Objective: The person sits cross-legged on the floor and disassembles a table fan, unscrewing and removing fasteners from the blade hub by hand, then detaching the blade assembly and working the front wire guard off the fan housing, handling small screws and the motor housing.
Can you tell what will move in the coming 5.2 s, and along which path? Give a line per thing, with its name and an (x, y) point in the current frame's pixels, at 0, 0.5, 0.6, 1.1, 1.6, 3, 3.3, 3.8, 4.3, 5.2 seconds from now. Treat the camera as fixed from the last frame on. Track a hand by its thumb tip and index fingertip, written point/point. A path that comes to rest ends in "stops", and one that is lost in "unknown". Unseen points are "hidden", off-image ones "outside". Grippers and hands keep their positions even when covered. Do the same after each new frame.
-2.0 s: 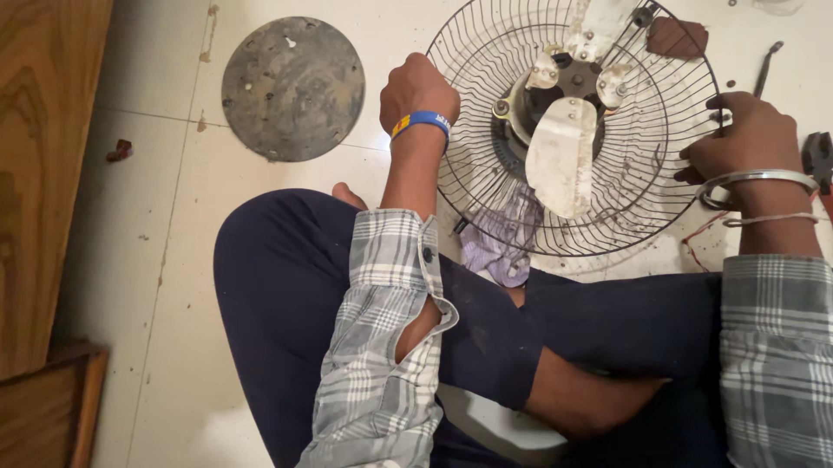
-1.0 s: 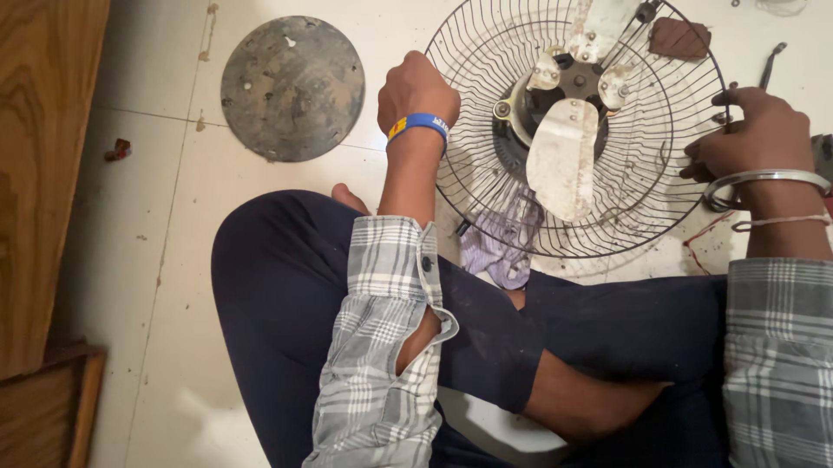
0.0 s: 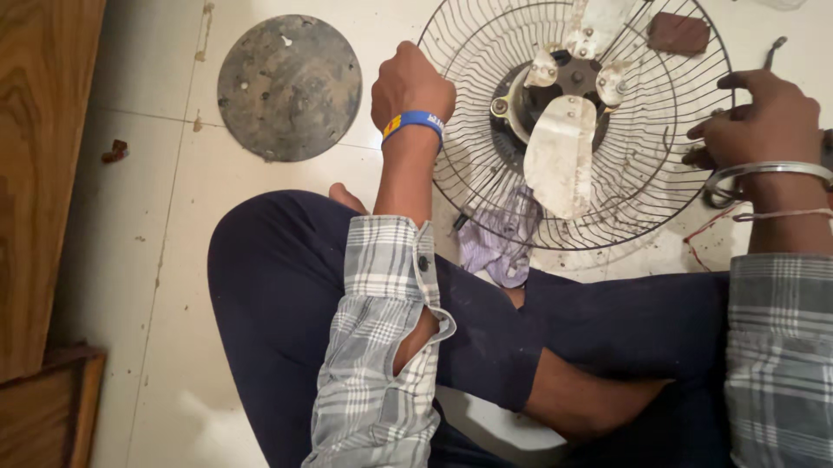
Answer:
left hand: (431, 84)/(416, 70) (433, 85)/(418, 71) (431, 84)/(419, 71) (436, 74)/(419, 58) (440, 69)/(420, 62) (421, 77)/(442, 62) (421, 77)/(445, 57) (422, 78)/(445, 58) (420, 79)/(442, 57) (427, 82)/(449, 58)
right hand: (714, 118)/(729, 88) (710, 122)/(733, 85) (710, 120)/(731, 88) (704, 122)/(734, 92) (719, 116)/(741, 84) (735, 121)/(748, 79) (732, 118)/(764, 64) (604, 189)/(602, 124) (563, 220)/(575, 144) (521, 210)/(533, 119)

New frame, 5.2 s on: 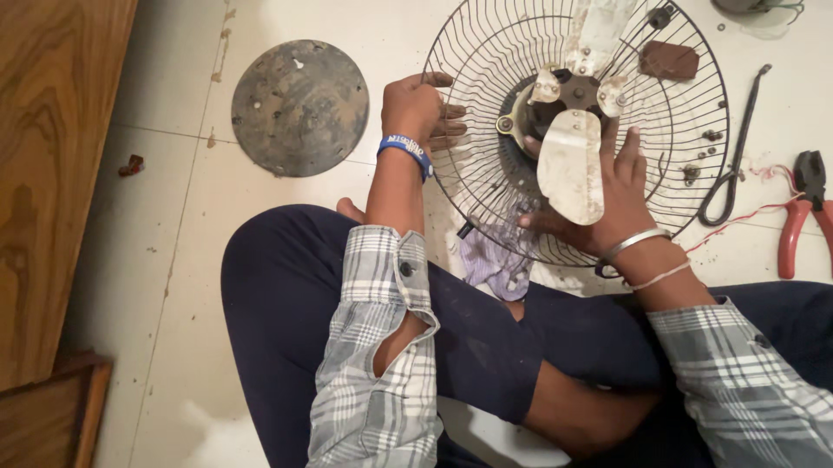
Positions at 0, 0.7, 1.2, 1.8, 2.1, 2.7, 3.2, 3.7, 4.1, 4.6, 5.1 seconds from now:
fan assembly with black wire guard, motor and metal blades: (573, 117) (571, 118) (576, 119) (570, 121) (568, 119) (574, 111) (569, 96) (591, 69) (604, 45) stops
left hand: (430, 102)/(451, 80) (426, 99)/(449, 82) (434, 101)/(452, 77) (431, 110)/(449, 84) (429, 112)/(443, 83) (438, 93)/(442, 84) (429, 59)/(390, 20) (363, 104)/(362, 93) (464, 109)/(525, 88) (474, 91)/(590, 70) (463, 92)/(577, 63)
right hand: (519, 225)/(531, 138) (653, 119)/(697, 72) (632, 111)/(632, 103) (700, 129)/(738, 106) (696, 148)/(697, 103) (700, 172)/(731, 93) (696, 167)/(729, 92) (716, 172)/(774, 89) (743, 170)/(791, 89) (729, 174)/(793, 88) (731, 173)/(797, 76)

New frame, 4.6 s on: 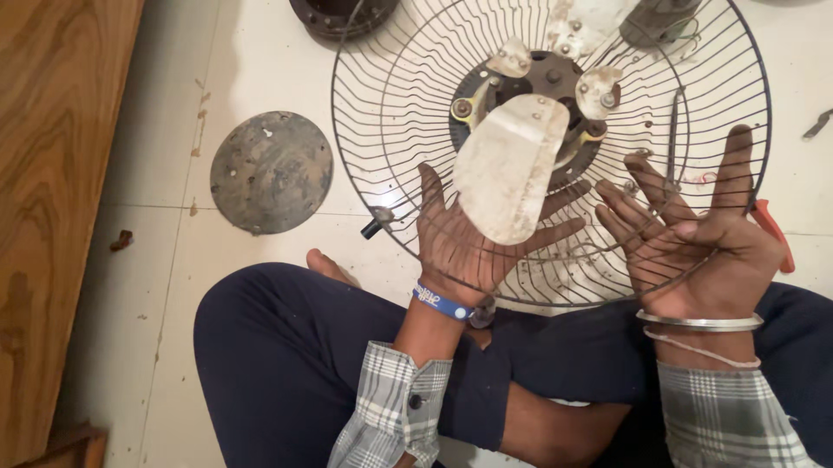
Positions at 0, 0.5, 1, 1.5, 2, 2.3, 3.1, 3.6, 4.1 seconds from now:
fan assembly with black wire guard, motor and metal blades: (543, 110) (537, 114) (544, 117) (545, 126) (517, 139) (512, 143) (496, 150) (491, 159) (499, 159)
left hand: (417, 161)/(530, 130) (401, 167)/(508, 132) (421, 171)/(507, 150) (358, 260)/(369, 259) (613, 232)/(584, 165) (596, 225)/(569, 158) (641, 221)/(559, 156) (623, 224)/(549, 168) (620, 235)/(554, 168)
right hand: (689, 224)/(740, 131) (688, 226)/(738, 122) (660, 264)/(690, 137) (632, 256)/(669, 148) (617, 248)/(641, 162) (602, 262)/(634, 170) (611, 233)/(576, 187) (589, 243)/(572, 191) (566, 247)/(587, 189)

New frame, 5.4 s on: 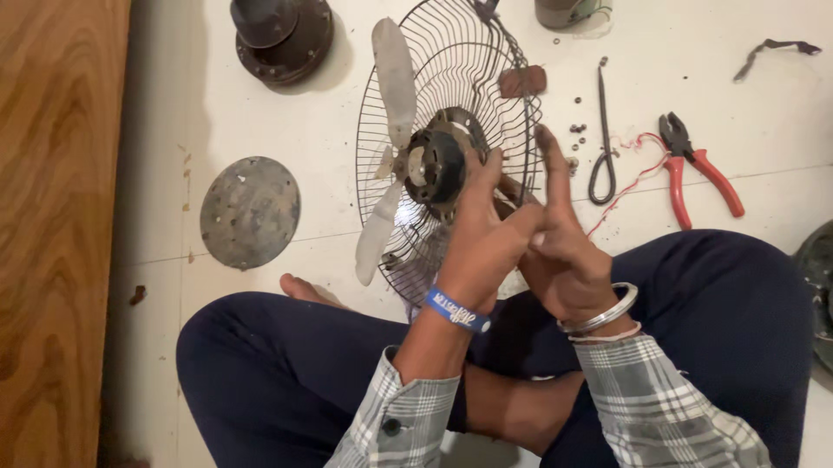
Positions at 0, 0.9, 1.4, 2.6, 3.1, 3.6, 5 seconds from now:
fan assembly with black wire guard, motor and metal blades: (444, 159) (435, 163) (436, 177) (453, 180) (459, 177) (463, 176) (465, 171)
left hand: (536, 206)/(502, 154) (510, 242)/(451, 152) (533, 253)/(465, 175) (532, 299)/(516, 240) (545, 295)/(540, 248) (543, 303)/(541, 248) (550, 302)/(543, 246)
right hand: (533, 249)/(541, 130) (520, 211)/(517, 137) (531, 210)/(482, 186) (569, 184)/(505, 183) (566, 184)/(513, 178) (570, 180)/(521, 181) (571, 171)/(523, 172)

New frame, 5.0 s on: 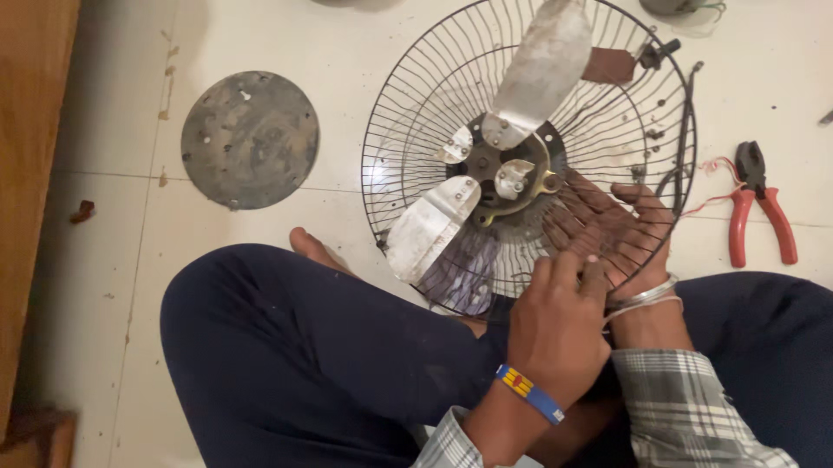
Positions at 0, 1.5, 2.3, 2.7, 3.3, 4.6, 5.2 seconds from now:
left hand: (588, 320)/(593, 262) (608, 309)/(592, 277) (600, 312)/(592, 271) (601, 311)/(589, 270) (593, 316)/(588, 269) (584, 245)/(540, 184) (575, 243)/(539, 178)
right hand: (624, 187)/(567, 174) (623, 192)/(567, 176) (619, 189)/(561, 176) (618, 188)/(562, 176) (619, 187)/(560, 175) (610, 193)/(553, 176) (607, 193)/(553, 172)

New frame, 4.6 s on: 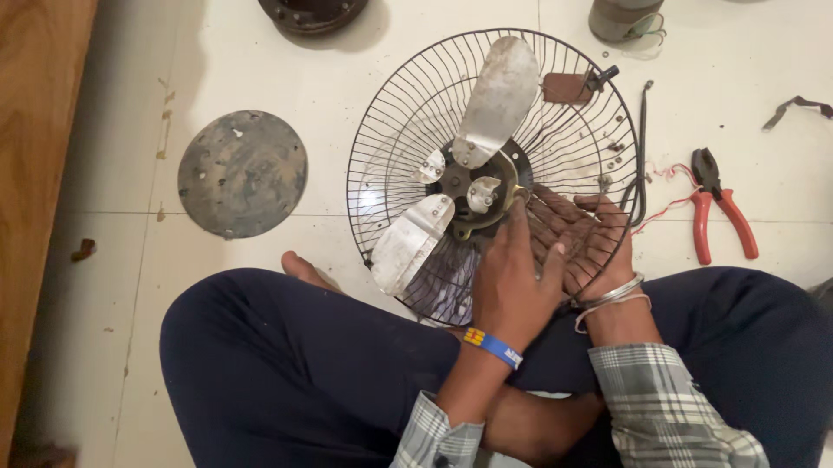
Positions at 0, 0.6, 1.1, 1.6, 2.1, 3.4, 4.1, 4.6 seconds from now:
fan assembly with black wire guard, motor and metal blades: (488, 181) (484, 181) (476, 178) (475, 178) (474, 180) (468, 177) stops
left hand: (561, 247)/(516, 193) (553, 247)/(515, 188) (548, 251)/(505, 186) (548, 252)/(502, 184) (570, 253)/(501, 191) (548, 305)/(487, 184) (553, 286)/(512, 206) (553, 286)/(518, 203)
right hand: (584, 199)/(531, 187) (581, 199)/(530, 184) (574, 197)/(524, 183) (576, 195)/(528, 184) (572, 198)/(525, 186) (558, 197)/(514, 184) stops

